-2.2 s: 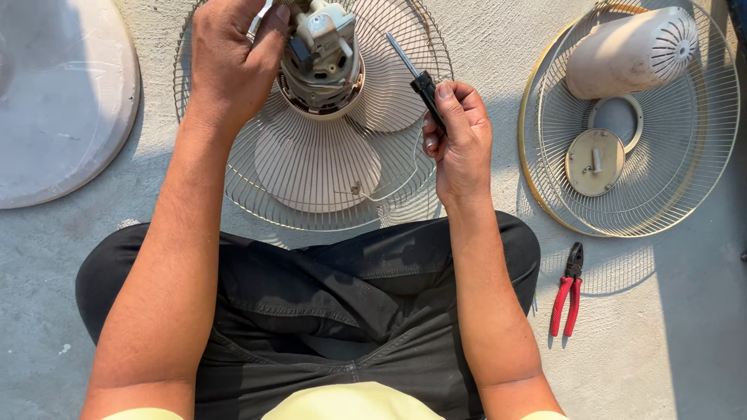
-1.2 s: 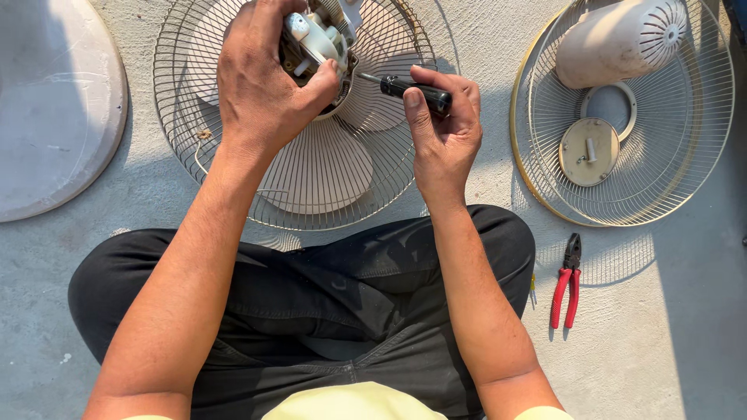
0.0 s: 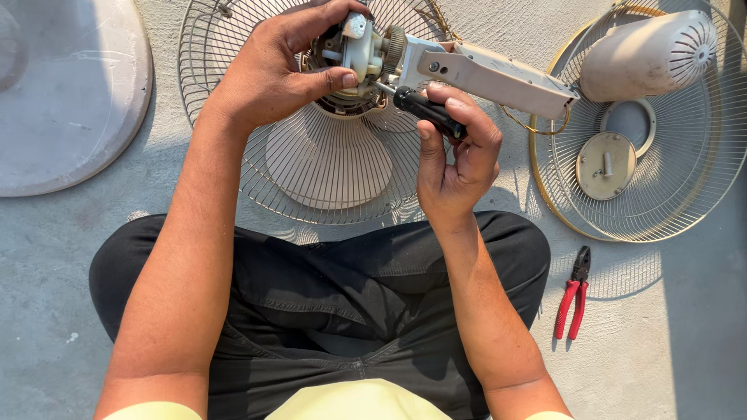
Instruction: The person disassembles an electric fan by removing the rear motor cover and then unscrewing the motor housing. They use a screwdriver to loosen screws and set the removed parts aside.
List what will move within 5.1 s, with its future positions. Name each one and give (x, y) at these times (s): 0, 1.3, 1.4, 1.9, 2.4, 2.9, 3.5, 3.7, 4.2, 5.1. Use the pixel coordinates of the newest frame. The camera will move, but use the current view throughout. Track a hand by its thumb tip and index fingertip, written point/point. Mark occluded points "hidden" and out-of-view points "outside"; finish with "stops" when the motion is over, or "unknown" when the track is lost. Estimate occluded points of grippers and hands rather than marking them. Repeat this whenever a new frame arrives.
black-handled screwdriver: (418, 105) (383, 79) (369, 76) (366, 54) (370, 56) (331, 58) (392, 48) (362, 71) (377, 51) (355, 56)
fan head with motor, blades and wire guard: (341, 89) (330, 89) (327, 90) (311, 93) (314, 94) (313, 83) (316, 87) stops
left hand: (358, 84)/(364, 11) (358, 88)/(361, 7) (357, 89)/(358, 6) (349, 86)/outside (348, 84)/outside (347, 76)/outside (349, 86)/(350, 1) (348, 78)/outside (343, 90)/(349, 8) (354, 78)/outside
right hand: (417, 128)/(448, 111) (391, 66)/(411, 68) (371, 53)/(394, 59) (335, 44)/(382, 42) (332, 55)/(387, 36) (319, 70)/(344, 29) (362, 56)/(420, 43) (359, 56)/(385, 32) (357, 64)/(405, 38) (345, 64)/(382, 24)

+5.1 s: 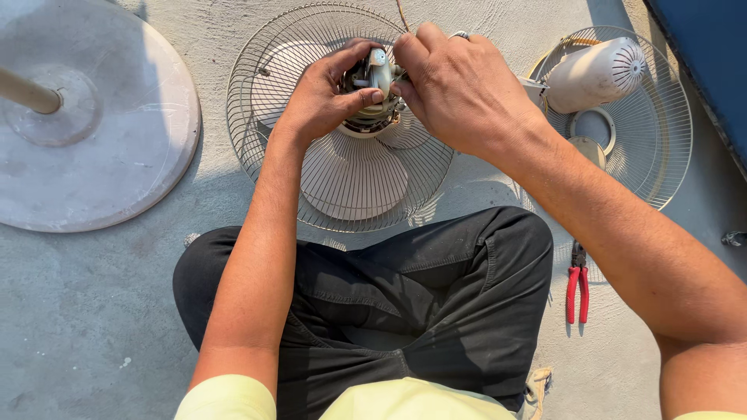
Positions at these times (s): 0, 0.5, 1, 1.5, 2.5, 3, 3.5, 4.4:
black-handled screwdriver: (399, 77) (405, 80) (413, 93) (421, 104) hidden hidden (423, 100) hidden
fan head with motor, blades and wire guard: (360, 110) (359, 109) (362, 111) (369, 110) (372, 110) (375, 109) (370, 110) (373, 115)
left hand: (387, 99)/(374, 42) (388, 107)/(380, 50) (391, 107)/(381, 51) (393, 111)/(390, 59) (398, 114)/(393, 61) stops
right hand: (394, 83)/(415, 56) (400, 99)/(425, 77) (425, 90)/(422, 82) (430, 110)/(423, 81) (422, 108)/(424, 95) (429, 109)/(425, 96) (424, 110)/(429, 84) (413, 115)/(419, 100)

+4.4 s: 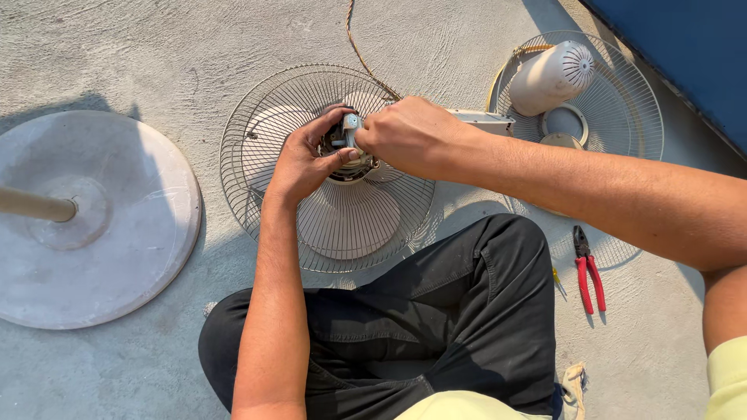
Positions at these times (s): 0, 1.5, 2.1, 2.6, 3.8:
right hand: (379, 152)/(381, 138) (391, 141)/(386, 127) (407, 139)/(401, 121) (382, 149)/(377, 135) (389, 156)/(383, 133)

